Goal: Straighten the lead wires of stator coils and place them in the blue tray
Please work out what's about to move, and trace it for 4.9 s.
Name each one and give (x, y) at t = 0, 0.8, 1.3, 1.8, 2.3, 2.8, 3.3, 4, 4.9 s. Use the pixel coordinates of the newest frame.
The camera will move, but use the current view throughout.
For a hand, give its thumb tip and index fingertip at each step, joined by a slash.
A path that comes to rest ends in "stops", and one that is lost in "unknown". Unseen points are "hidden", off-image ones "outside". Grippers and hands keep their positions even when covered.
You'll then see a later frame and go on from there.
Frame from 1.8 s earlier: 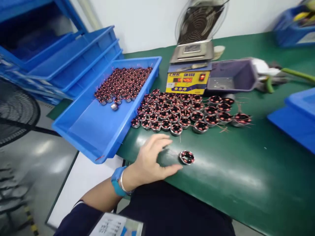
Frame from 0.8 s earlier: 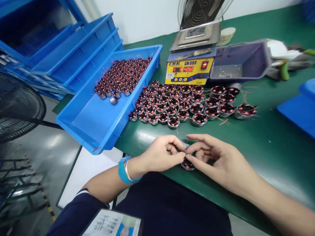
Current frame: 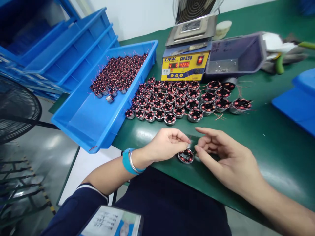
left hand: (190, 146)/(188, 143) (191, 149)/(189, 144) (195, 151)/(192, 148) (194, 150)/(186, 140) (188, 139)/(185, 140) (196, 144)/(193, 143) (197, 145)/(194, 145) (205, 146)/(195, 146) (202, 149)/(195, 149)
right hand: (195, 143)/(192, 130) (193, 147)/(193, 141) (193, 141)/(191, 138) (193, 143)/(189, 136) (199, 141)/(202, 140) (195, 135)/(193, 137) (204, 135)/(205, 144) (208, 146)/(198, 148) (207, 148)/(195, 150)

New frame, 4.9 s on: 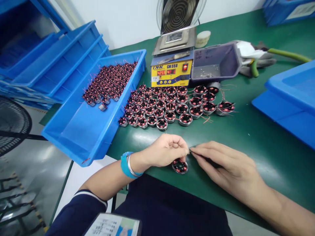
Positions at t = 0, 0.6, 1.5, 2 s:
left hand: (192, 154)/(186, 154) (199, 165)/(188, 160) (201, 165)/(189, 161) (205, 168)/(189, 162)
right hand: (197, 152)/(187, 154) (189, 153)/(197, 171) (194, 154)/(198, 168) (196, 156)/(197, 165)

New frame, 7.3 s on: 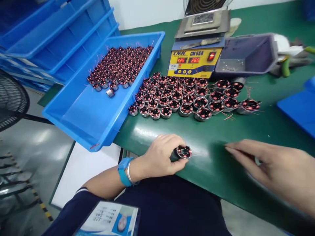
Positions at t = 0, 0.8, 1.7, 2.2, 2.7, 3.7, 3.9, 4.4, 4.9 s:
left hand: (186, 157)/(185, 150) (187, 158)/(178, 149) (185, 137)/(182, 138) (185, 143)/(182, 138) (190, 148)/(185, 142) (184, 135)/(182, 137) (185, 136)/(183, 137) (188, 139)/(187, 139) (189, 137)/(186, 137)
right hand: (224, 152)/(222, 153) (211, 150)/(216, 163) (191, 140)/(181, 130) (191, 141)/(184, 140) (190, 139)/(179, 131) (194, 138)/(193, 140) (190, 136)/(191, 140) (192, 134)/(187, 137) (195, 133)/(189, 135)

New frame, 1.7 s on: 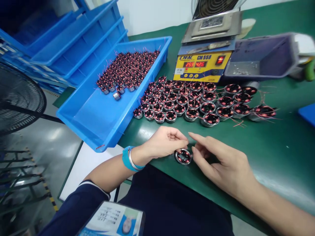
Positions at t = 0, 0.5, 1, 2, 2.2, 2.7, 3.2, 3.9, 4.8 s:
left hand: (190, 143)/(186, 143) (190, 149)/(187, 144) (195, 155)/(189, 148) (189, 141)/(187, 143) (190, 142)/(188, 143) (193, 145)/(192, 146) (195, 143)/(191, 143) (193, 145)/(190, 145) (196, 151)/(194, 151)
right hand: (196, 147)/(185, 136) (197, 148)/(188, 146) (195, 146)/(184, 137) (199, 145)/(198, 146) (196, 142)/(196, 146) (197, 141)/(192, 143) (200, 139)/(194, 141) (201, 145)/(195, 146) (200, 148)/(199, 157)

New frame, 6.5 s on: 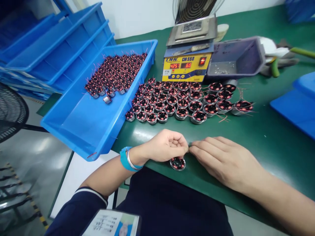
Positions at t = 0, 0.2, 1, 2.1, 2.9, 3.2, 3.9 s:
copper-wound stator coil: (178, 163) (179, 163) (182, 158) (183, 168) outside (209, 44) (170, 145)
left hand: (189, 152)/(186, 151) (191, 151)/(185, 149) (193, 163)/(178, 146) (179, 173)/(166, 160) (180, 174)/(181, 170) (175, 168)/(172, 145) (180, 153)/(168, 122)
right hand: (199, 152)/(192, 153) (207, 136)/(207, 143) (180, 159)/(180, 152) (181, 173)/(179, 165) outside unknown

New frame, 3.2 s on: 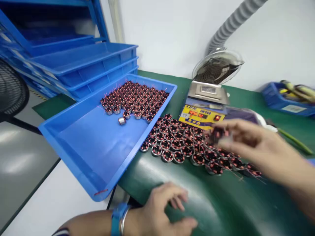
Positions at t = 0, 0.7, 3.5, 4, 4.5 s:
copper-wound stator coil: (236, 115) (191, 198) (219, 73) (224, 72) (302, 74)
left hand: (195, 232)/(188, 196) (201, 212)/(184, 165) unknown

